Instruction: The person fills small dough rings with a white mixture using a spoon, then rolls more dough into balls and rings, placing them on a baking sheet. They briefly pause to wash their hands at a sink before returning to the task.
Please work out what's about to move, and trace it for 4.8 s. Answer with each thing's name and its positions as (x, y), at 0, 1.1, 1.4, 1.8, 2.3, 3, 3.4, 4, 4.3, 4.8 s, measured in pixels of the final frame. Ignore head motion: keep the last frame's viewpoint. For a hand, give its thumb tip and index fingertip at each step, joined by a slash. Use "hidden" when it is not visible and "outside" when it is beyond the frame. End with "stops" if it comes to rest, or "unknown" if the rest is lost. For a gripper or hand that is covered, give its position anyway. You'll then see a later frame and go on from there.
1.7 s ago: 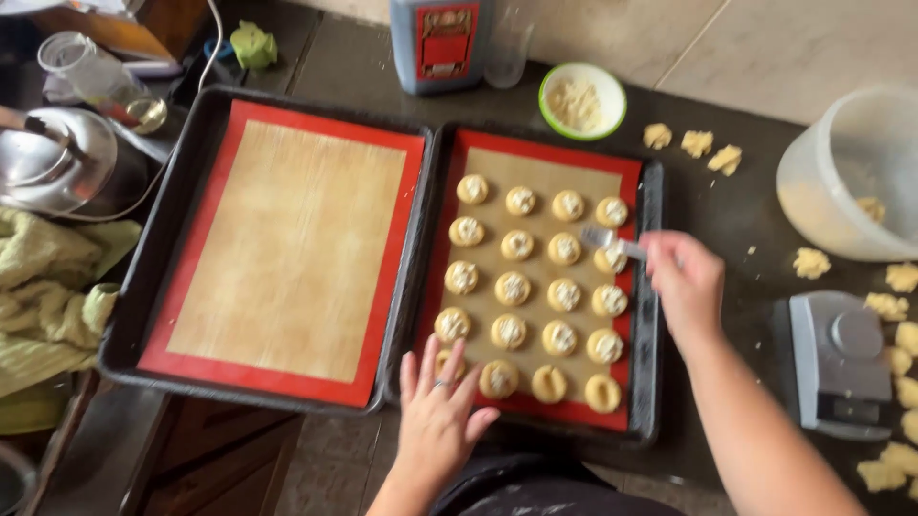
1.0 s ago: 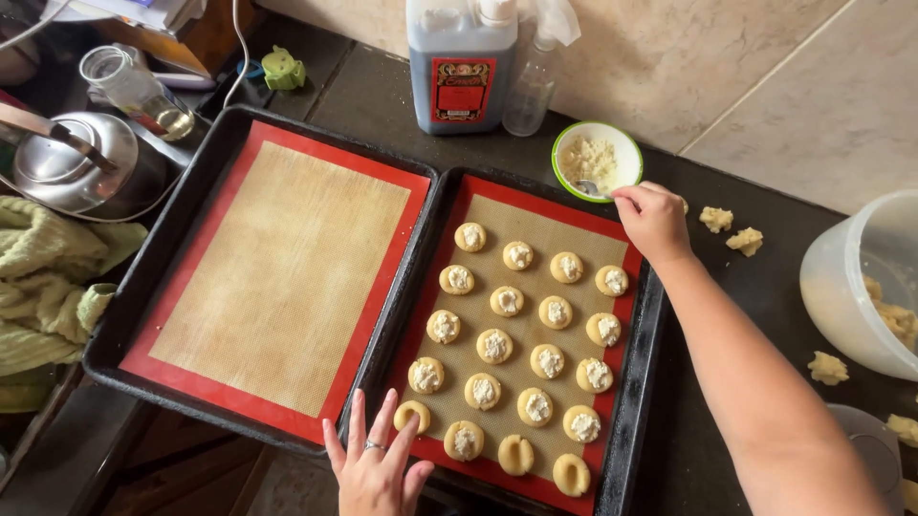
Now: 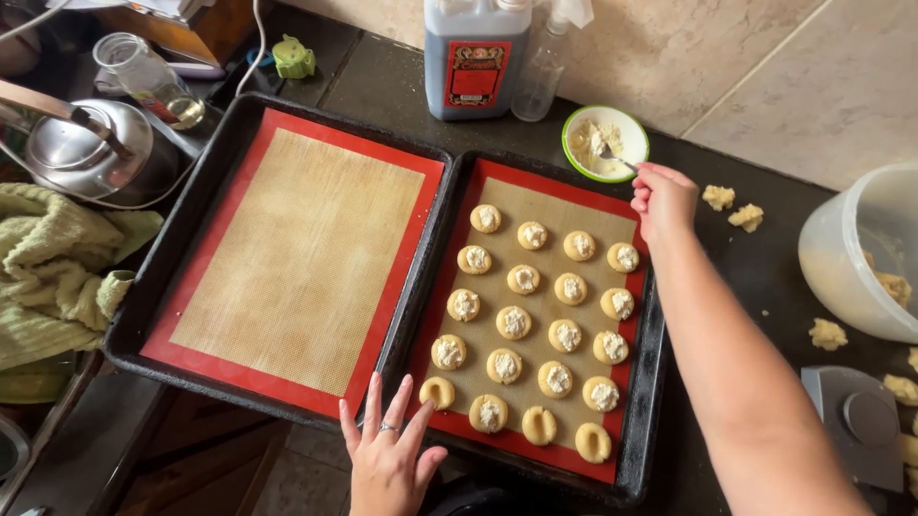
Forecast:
small metal spoon: (620, 161) (549, 418) (554, 418) (599, 426) (591, 437) (602, 417) (668, 161) (641, 153) (642, 164) (638, 162)
left hand: (448, 451)/(434, 399) (518, 461)/(507, 388) (519, 465)/(504, 394) (567, 485)/(560, 414) (577, 491)/(572, 420) (559, 466)/(553, 405) (557, 449)/(542, 411) (553, 429)/(533, 398) (554, 430)/(537, 399) (545, 449)/(528, 408)
right hand: (640, 177)/(638, 166) (565, 418)/(558, 409) (578, 421)/(571, 412) (627, 436)/(619, 429) (608, 442)/(600, 432) (629, 418)/(621, 412) (682, 177)/(683, 165) (682, 153)/(657, 153) (675, 156)/(655, 160) (668, 167)/(655, 159)

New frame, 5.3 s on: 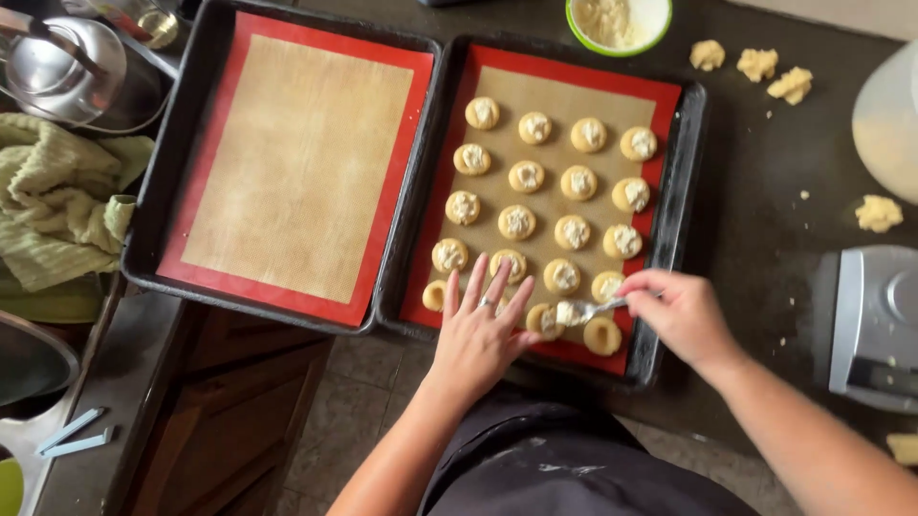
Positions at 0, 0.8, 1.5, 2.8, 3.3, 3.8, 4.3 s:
small metal spoon: (600, 307) (596, 315) (632, 316) (651, 353) (708, 92) (637, 48) (633, 39)
left hand: (542, 340)/(533, 281) (584, 370)/(555, 308) (595, 372)/(560, 311) (624, 403)/(606, 328) (557, 324)/(556, 270) (489, 317)/(483, 283) (517, 298)/(518, 261)
right hand: (630, 293)/(619, 287) (617, 309)/(606, 305) (661, 308)/(650, 303) (681, 361)/(673, 350) (737, 107)/(734, 100) (665, 42)/(659, 41) (660, 37)/(657, 34)

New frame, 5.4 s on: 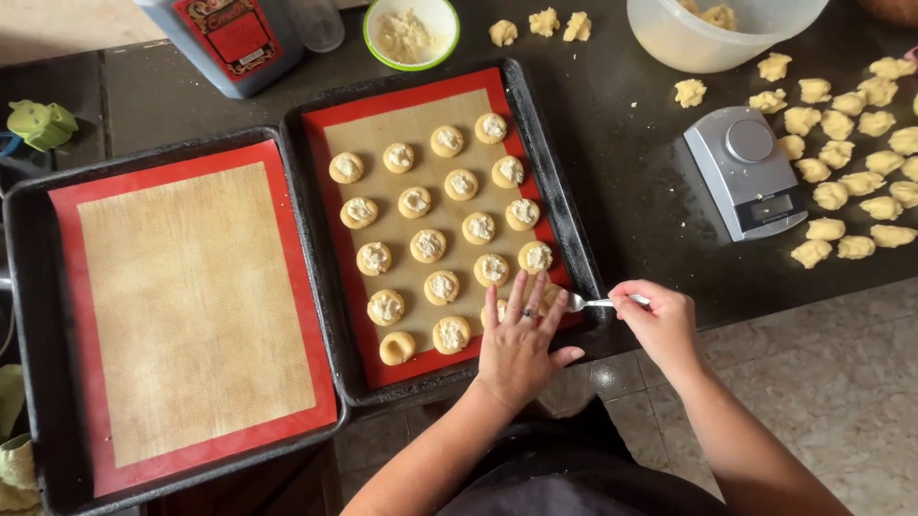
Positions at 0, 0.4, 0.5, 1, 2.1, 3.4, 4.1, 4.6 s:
small metal spoon: (600, 302) (609, 296) (609, 297) (593, 205) (429, 46) (415, 342) (416, 351) (419, 343)
left hand: (587, 355)/(565, 292) (584, 345)/(554, 287) (582, 344)/(551, 288) (485, 338)/(466, 290) (340, 359)/(315, 338) (415, 386)/(379, 344) (454, 386)/(402, 339) (433, 379)/(386, 338)
right hand: (617, 298)/(611, 291) (628, 294)/(621, 288) (629, 294)/(622, 288) (628, 209)/(626, 200) (450, 48)/(443, 46) (451, 323)/(443, 321) (460, 329)/(450, 329) (459, 328)/(448, 325)

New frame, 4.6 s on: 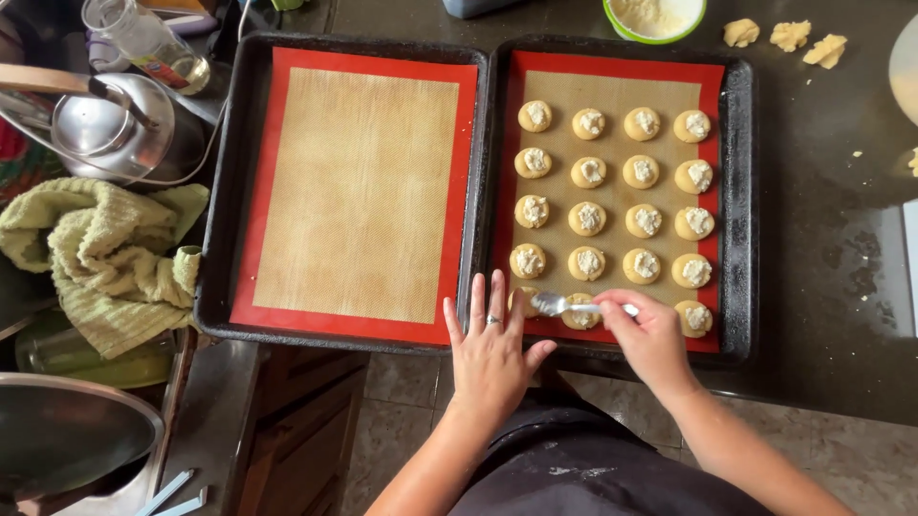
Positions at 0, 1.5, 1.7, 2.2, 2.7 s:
small metal spoon: (577, 307) (706, 25) stops
baking tray with filled dough rings: (617, 201) (623, 224) (639, 249) (551, 449) outside
left hand: (560, 346)/(523, 291) (496, 308)/(458, 265) (490, 313)/(455, 272) outside/(427, 493) outside
right hand: (602, 309)/(592, 302) (745, 306)/(760, 329) (738, 346)/(738, 329) unknown

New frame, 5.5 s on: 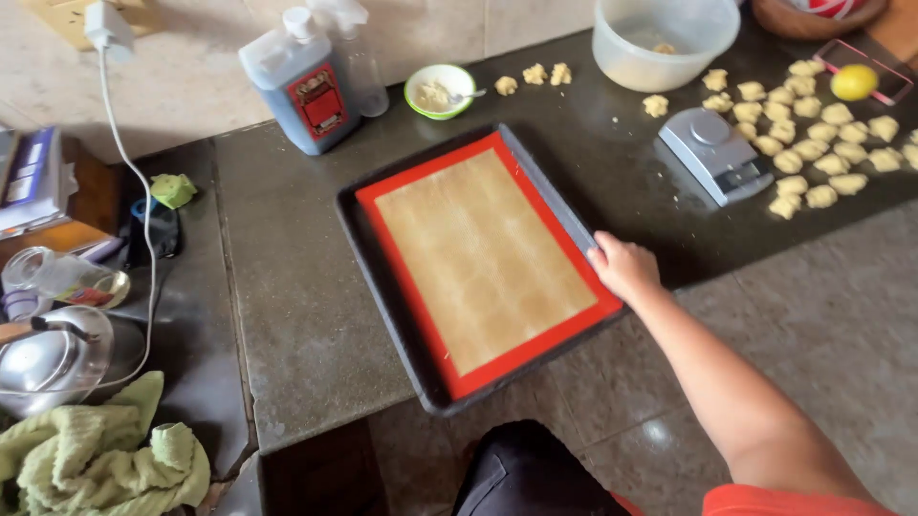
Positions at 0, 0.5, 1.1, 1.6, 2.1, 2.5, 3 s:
empty baking tray with red-edged mat: (480, 261) (482, 236) stops
right hand: (593, 251)/(596, 238) (317, 363)/(311, 369) outside outside outside outside outside

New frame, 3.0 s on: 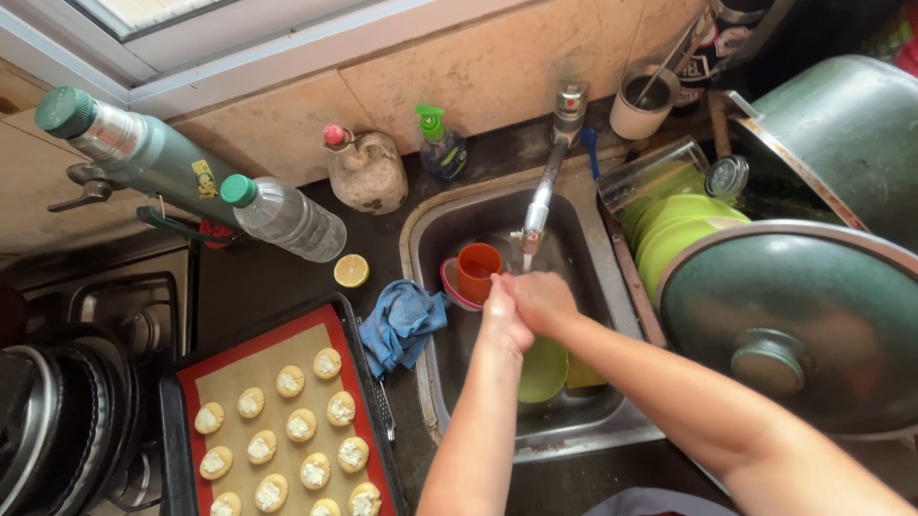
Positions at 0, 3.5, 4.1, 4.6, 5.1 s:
right hand: (483, 283)/(499, 271) outside outside outside outside

